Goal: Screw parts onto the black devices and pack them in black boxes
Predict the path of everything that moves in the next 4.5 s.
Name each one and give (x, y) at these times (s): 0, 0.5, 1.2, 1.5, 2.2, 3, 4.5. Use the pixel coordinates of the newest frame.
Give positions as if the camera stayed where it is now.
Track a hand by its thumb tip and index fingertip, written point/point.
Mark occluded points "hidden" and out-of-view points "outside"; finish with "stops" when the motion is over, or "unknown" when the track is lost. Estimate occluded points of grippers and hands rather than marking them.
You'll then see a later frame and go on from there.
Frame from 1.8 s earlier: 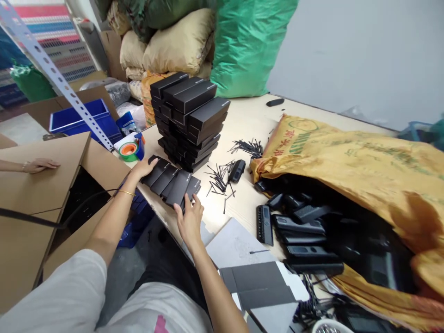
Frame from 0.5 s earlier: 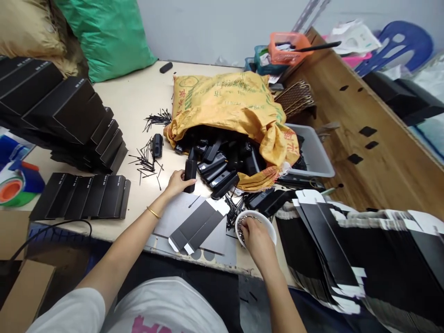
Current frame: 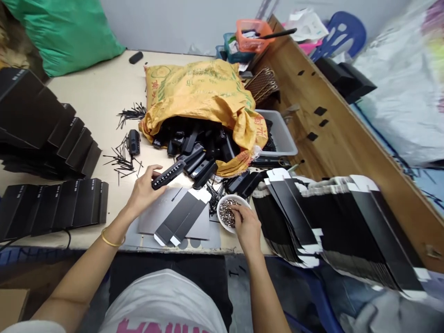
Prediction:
black oblong device: (169, 175) (165, 192) (163, 192) (164, 193) (160, 189) (153, 180) (125, 182)
left hand: (166, 186)/(164, 169) (157, 182)/(164, 182) (154, 183)/(158, 182) (155, 184)/(161, 183) (155, 181)/(156, 178) (148, 173)/(150, 172) (205, 177)/(200, 168)
right hand: (233, 208)/(229, 207) (188, 201)/(187, 202) (186, 200)/(185, 197) (183, 199)/(181, 199) (179, 199)/(180, 202) (225, 200)/(225, 202) (195, 204)/(195, 197)

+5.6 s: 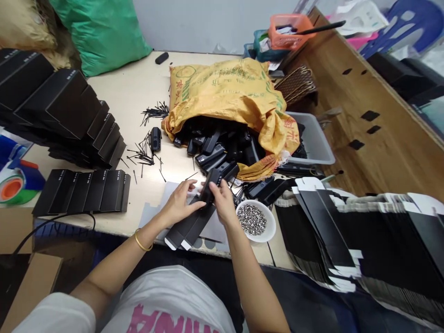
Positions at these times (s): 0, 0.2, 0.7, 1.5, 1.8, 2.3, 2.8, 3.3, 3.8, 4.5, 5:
black oblong device: (210, 185) (205, 180) (176, 158) stops
black cardboard box with white flaps: (191, 225) (205, 216) (195, 211) (180, 223) (184, 231) (180, 226) (171, 189) (180, 192) (172, 188) (150, 183) (147, 180)
black oblong device: hidden hidden hidden hidden hidden hidden hidden (225, 177) (206, 190) (152, 179) (165, 182)
left hand: (205, 207)/(200, 184) (205, 229)/(196, 199) (207, 213)/(208, 204) (192, 198)/(178, 174) (193, 197)/(190, 186) (196, 201)/(179, 178) (188, 203)/(177, 185) (186, 200)/(180, 181) (177, 197)/(175, 176) (163, 188)/(146, 171) (161, 185)/(145, 167)
right hand: (210, 183)/(211, 177) (202, 173)/(202, 172) (205, 204)/(209, 189) (192, 190)/(196, 174) (192, 187)/(193, 190) (199, 186)/(194, 189) (213, 191)/(206, 189) (230, 171)/(246, 154) (202, 187)/(204, 177) (158, 170)/(162, 174) (157, 144)/(152, 147)

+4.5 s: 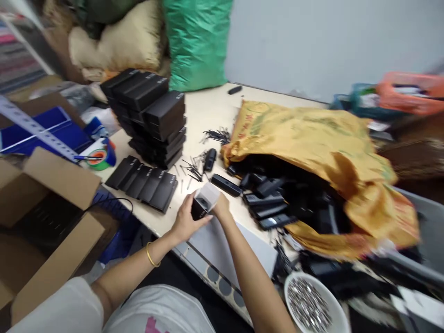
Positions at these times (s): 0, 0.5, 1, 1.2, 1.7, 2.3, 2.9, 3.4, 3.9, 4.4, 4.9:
black cardboard box with white flaps: (202, 205) (200, 201) (226, 224) (222, 221) (216, 180) (189, 178) (189, 178) (189, 178) (189, 178) (189, 178) (181, 177)
black oblong device: (201, 201) (213, 210) (227, 222) (236, 222) (255, 224) (232, 230) (228, 232) (226, 231) (224, 231) (234, 239) (249, 236)
thin black stick: hidden hidden (243, 233) (265, 241) hidden hidden hidden hidden hidden hidden hidden
left hand: (209, 215)/(197, 191) (208, 211)/(198, 187) (230, 235)/(233, 207) (222, 227)/(228, 202) (246, 202)/(250, 199) (228, 210)/(227, 215) (223, 215)/(227, 218) (220, 215)/(226, 219) (220, 215)/(224, 218) (245, 248)/(239, 237) (189, 183)/(194, 168)
right hand: (203, 193)/(207, 198) (232, 176)/(224, 176) (261, 233)/(248, 236) (279, 239)/(271, 240) (276, 229)/(270, 229) (295, 298)/(291, 300) (264, 266)/(261, 259) (251, 258)/(249, 257) (244, 255)/(244, 249) (265, 262)/(263, 258) (252, 252)/(257, 247)

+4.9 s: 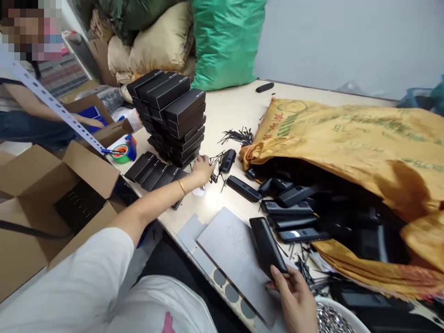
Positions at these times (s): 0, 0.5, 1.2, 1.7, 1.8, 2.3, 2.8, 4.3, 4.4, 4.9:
black oblong device: (243, 189) (243, 189) (243, 189) (243, 189) (243, 189) (243, 189) (243, 189) (244, 200) (241, 201) (239, 207)
black cardboard box with white flaps: (198, 176) (213, 171) (229, 251) (251, 240) (256, 243) (255, 249) (256, 247) (182, 196) stops
black oblong device: (268, 248) (271, 251) (254, 262) (252, 237) (257, 239) hidden hidden hidden hidden hidden
left hand: (205, 183)/(212, 169) (213, 173)/(219, 175) (236, 262)/(243, 244) (258, 255)/(257, 218) (259, 257)/(260, 219) (257, 258)/(263, 238) (267, 267)/(260, 220) (228, 199)/(238, 193) (230, 202)/(239, 196) (238, 207)/(235, 200)
right hand: (269, 266)/(277, 263) (275, 265)/(285, 268) (281, 266)/(278, 274) (293, 250)/(291, 248) (309, 244)/(315, 234) (274, 243)/(284, 232) (264, 249)/(262, 239) unknown

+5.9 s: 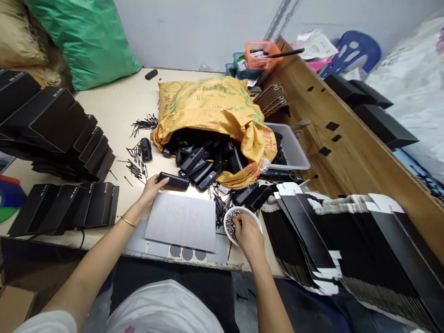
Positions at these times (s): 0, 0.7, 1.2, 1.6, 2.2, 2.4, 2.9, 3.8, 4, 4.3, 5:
black oblong device: (173, 181) (174, 183) (173, 185) (173, 183) (167, 185) stops
black cardboard box with white flaps: hidden hidden hidden hidden (168, 199) (174, 203) (199, 203) (185, 223) (184, 239) (183, 242) (184, 230)
flat black cardboard box with white flaps: hidden hidden hidden hidden (156, 201) (184, 204) (190, 224) (185, 229) stops
left hand: (169, 178)/(167, 177) (171, 180)/(168, 177) (170, 185)/(163, 173) (169, 184)/(159, 170) (171, 197)/(176, 187) (177, 203)/(181, 187) (191, 211)/(184, 183) (194, 220)/(192, 198) (187, 212)/(199, 206) (187, 211)/(185, 193) (171, 220)/(168, 193)
right hand: (236, 218)/(236, 222) (281, 224)/(295, 206) (288, 220)/(294, 202) (299, 206)/(300, 194) (175, 213)/(173, 198) (190, 202)/(197, 182) (198, 208)/(208, 188) (200, 195)/(207, 195) (205, 195)/(211, 195) (194, 198)/(192, 202) (191, 199)/(191, 202)

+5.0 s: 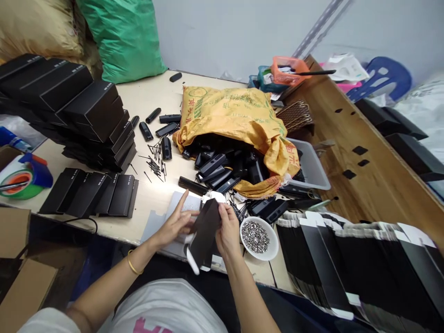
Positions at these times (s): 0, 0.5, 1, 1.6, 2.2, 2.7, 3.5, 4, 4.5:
black oblong device: (192, 186) (198, 173) hidden hidden hidden hidden hidden hidden hidden
black cardboard box with white flaps: (205, 234) (165, 196) (152, 200) (181, 201) (192, 204) (192, 206) hidden hidden hidden
black oblong device: hidden hidden (187, 177) (187, 177) (187, 177) (187, 177) (187, 177) (185, 184) (202, 203)
left hand: (196, 223)/(191, 195) (166, 204)/(161, 188) (156, 206)/(147, 189) (183, 209)/(178, 182) (199, 212)/(187, 185) (203, 217)/(193, 192) (177, 185)/(174, 173) (183, 181)/(179, 176) (194, 191)/(200, 192)
right hand: (215, 205)/(213, 208) (202, 182)/(201, 175) (157, 170)/(158, 173) (187, 188)/(185, 185) (189, 207)/(189, 200) (193, 211)/(190, 200) (216, 216)/(215, 205) (252, 236)/(251, 241) (234, 218)/(233, 218)

